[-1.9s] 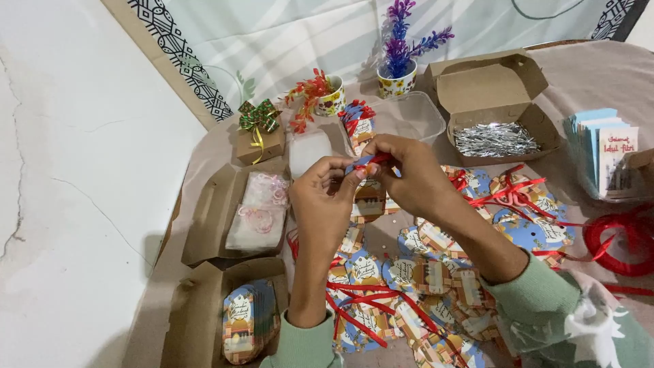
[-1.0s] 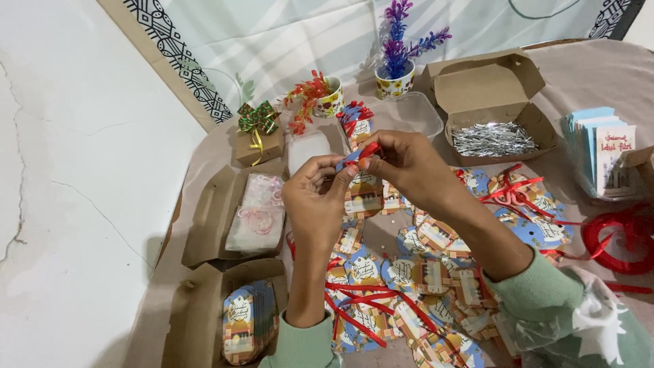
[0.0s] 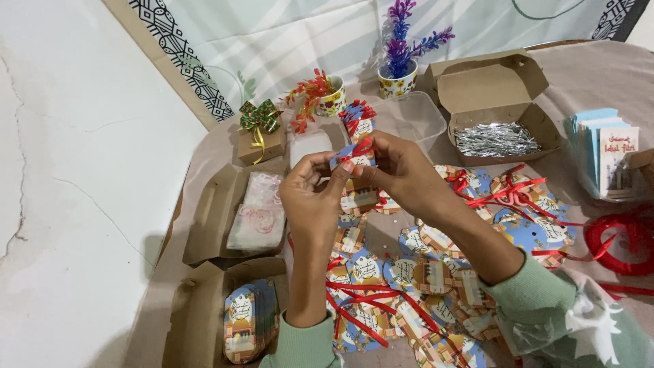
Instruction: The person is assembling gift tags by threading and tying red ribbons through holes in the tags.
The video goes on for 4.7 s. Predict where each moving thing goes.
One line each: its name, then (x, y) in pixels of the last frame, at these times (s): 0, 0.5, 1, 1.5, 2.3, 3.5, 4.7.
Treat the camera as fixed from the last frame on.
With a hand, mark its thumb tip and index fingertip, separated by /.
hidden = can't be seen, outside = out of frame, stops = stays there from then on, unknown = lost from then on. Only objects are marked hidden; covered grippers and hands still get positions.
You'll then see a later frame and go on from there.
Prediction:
printed gift tag with red bow: (358, 178) (359, 180) (357, 183) (350, 185) (350, 165) (356, 174) (347, 176)
left hand: (350, 164)/(341, 156) (351, 163)/(345, 159) (346, 162)/(347, 163) (334, 164)/(336, 164) (338, 158)/(328, 149) (341, 161)/(346, 157) (333, 159)/(339, 157)
right hand: (352, 172)/(348, 161) (353, 175)/(350, 171) (354, 179)/(360, 181) (354, 187)/(351, 188) (369, 168)/(366, 168) (363, 158)/(361, 155) (354, 171)/(351, 167)

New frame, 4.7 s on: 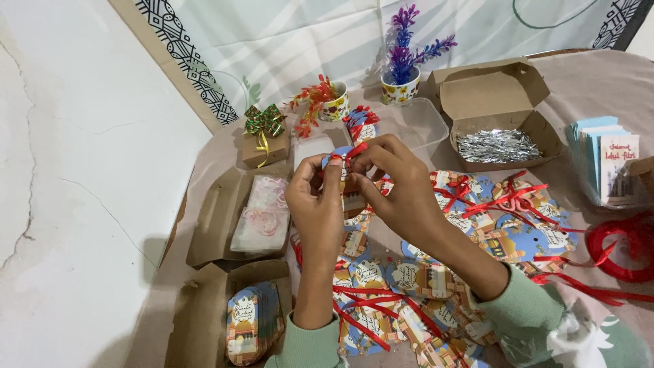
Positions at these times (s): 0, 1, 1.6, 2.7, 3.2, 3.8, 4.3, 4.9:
printed gift tag with red bow: (349, 181) (377, 125) (390, 110) (383, 122) stops
left hand: (336, 165)/(342, 163) (354, 174)/(352, 167) (380, 199)/(379, 191) (383, 202)/(382, 194) (383, 202)/(383, 195) (383, 204)/(383, 195) (383, 204)/(384, 195) (377, 200)/(376, 184)
right hand: (356, 177)/(354, 173) (387, 135)/(390, 143) (404, 116)/(402, 115) (395, 122)/(394, 124) (396, 119)/(398, 120) (396, 140)/(389, 145) (397, 141)/(387, 139) (411, 145)/(407, 137)

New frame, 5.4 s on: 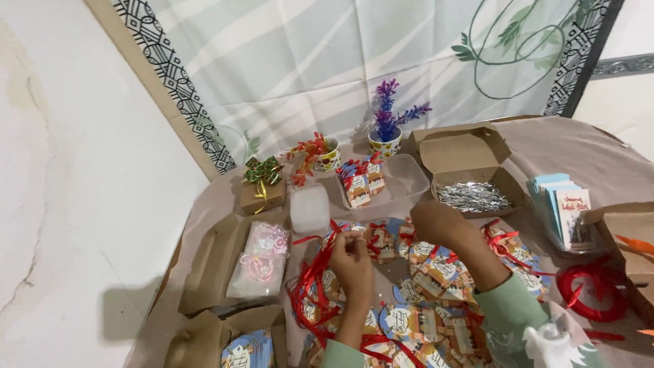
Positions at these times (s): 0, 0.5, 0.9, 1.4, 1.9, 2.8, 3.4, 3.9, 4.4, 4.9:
silver twist tie: hidden hidden hidden hidden (460, 197) (478, 174) (411, 186) (371, 242) (340, 264) (344, 267)
left hand: (362, 242)/(362, 236) (337, 219)/(338, 212) (344, 244)/(344, 240) (350, 298)/(333, 266) (354, 296)/(336, 261) (351, 298)/(334, 263) (342, 298)/(321, 266) (348, 301)/(326, 267) (327, 288)/(314, 261) (330, 282)/(323, 266)
right hand: (425, 234)/(428, 228) (394, 331)/(381, 298) (367, 301)/(360, 281) (408, 240)/(403, 214) (457, 204)/(461, 197) (471, 176)/(466, 175) (423, 201)/(416, 179) (375, 248)/(372, 249) (350, 301)/(348, 263) (355, 299)/(347, 263)

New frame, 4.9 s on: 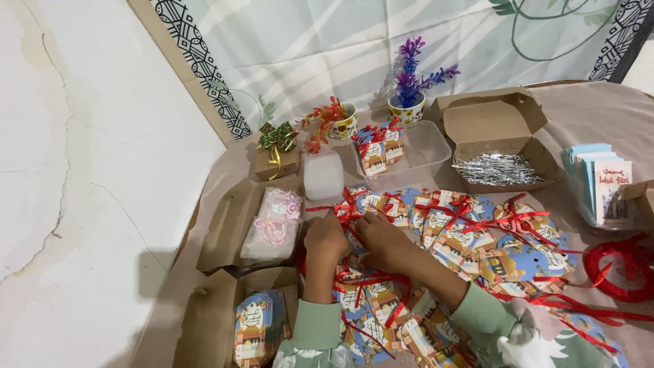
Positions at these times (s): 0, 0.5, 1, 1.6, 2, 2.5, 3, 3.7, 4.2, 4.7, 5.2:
blue and brown printed gift tag: (355, 243) (357, 244) (362, 247) (363, 250) (359, 251) (361, 251) (362, 248) (364, 248) (375, 216) (379, 209) (390, 208)
left hand: (339, 246)/(333, 231) (342, 246)/(336, 237) (355, 245)/(352, 229) (347, 241)/(341, 239) (338, 244)/(336, 240) (342, 250)/(338, 242) (344, 245)/(338, 241) (344, 248)/(340, 240) (348, 226)/(339, 226) (374, 214)/(373, 208) (389, 206)/(378, 186)
right hand: (364, 263)/(358, 228) (367, 263)/(358, 229) (367, 262)/(361, 227) (384, 269)/(373, 236) (380, 267)/(375, 235) (380, 269)/(371, 236) (380, 266)/(371, 234) (383, 253)/(374, 242) (393, 199)/(390, 199) (401, 188)/(398, 187) (396, 188)/(395, 196)

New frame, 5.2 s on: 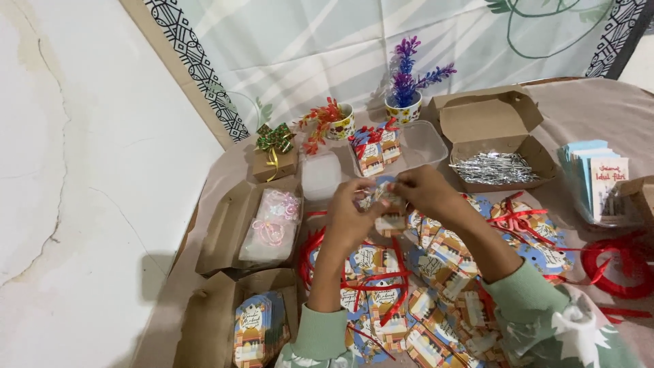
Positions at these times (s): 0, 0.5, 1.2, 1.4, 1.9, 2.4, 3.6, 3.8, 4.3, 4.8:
blue and brown printed gift tag: (387, 208) (396, 252) (394, 262) stops
small red ribbon bow: hidden hidden (395, 197) (395, 197) (389, 193) (366, 181) (362, 174) (363, 175) (369, 172) (369, 173)
left hand: (387, 206)/(376, 187) (379, 230)/(384, 230) (381, 233)/(376, 232) (381, 232)/(377, 230) (376, 213)/(366, 212) (354, 175)/(357, 176) (359, 181)/(356, 176) (357, 177)/(352, 172) (364, 177)/(353, 166) (365, 178)/(352, 167)
right hand: (394, 188)/(393, 196) (422, 185)/(411, 186) (405, 194)/(401, 193) (405, 196)/(401, 194) (399, 190)/(394, 188) (379, 173)/(374, 173) (401, 156)/(393, 143) (375, 175)/(378, 177) (367, 180)/(374, 184) (375, 183)/(375, 179)

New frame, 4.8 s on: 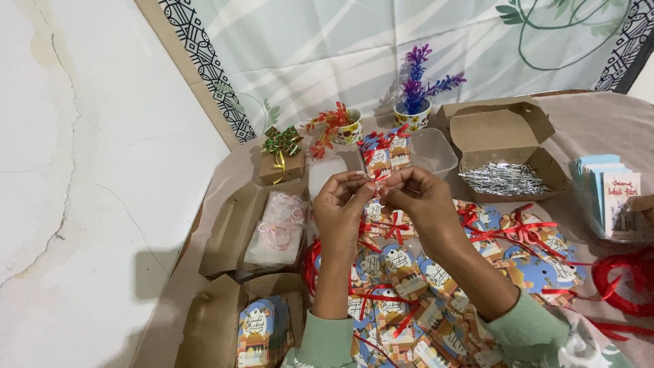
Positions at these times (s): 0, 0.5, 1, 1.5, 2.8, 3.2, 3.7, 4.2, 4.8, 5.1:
small red ribbon bow: (379, 180) (379, 183) (388, 193) (389, 188) (385, 191) (384, 190) (379, 190) (384, 189) stops
left hand: (375, 185)/(362, 174) (376, 185)/(364, 176) (384, 194)/(373, 180) (383, 191)/(370, 177) (384, 195)/(377, 187) (382, 194)/(377, 187) (379, 196)/(373, 188) (380, 197)/(378, 184) (383, 195)/(380, 184) (384, 196)/(383, 187)
right hand: (384, 191)/(384, 186) (385, 190)/(392, 183) (393, 190)/(390, 179) (405, 179)/(398, 177) (388, 193)/(387, 185) (388, 192)/(387, 184) (383, 194)/(383, 185) (388, 189)/(387, 182) (392, 184)/(391, 178) (392, 184)/(392, 177)

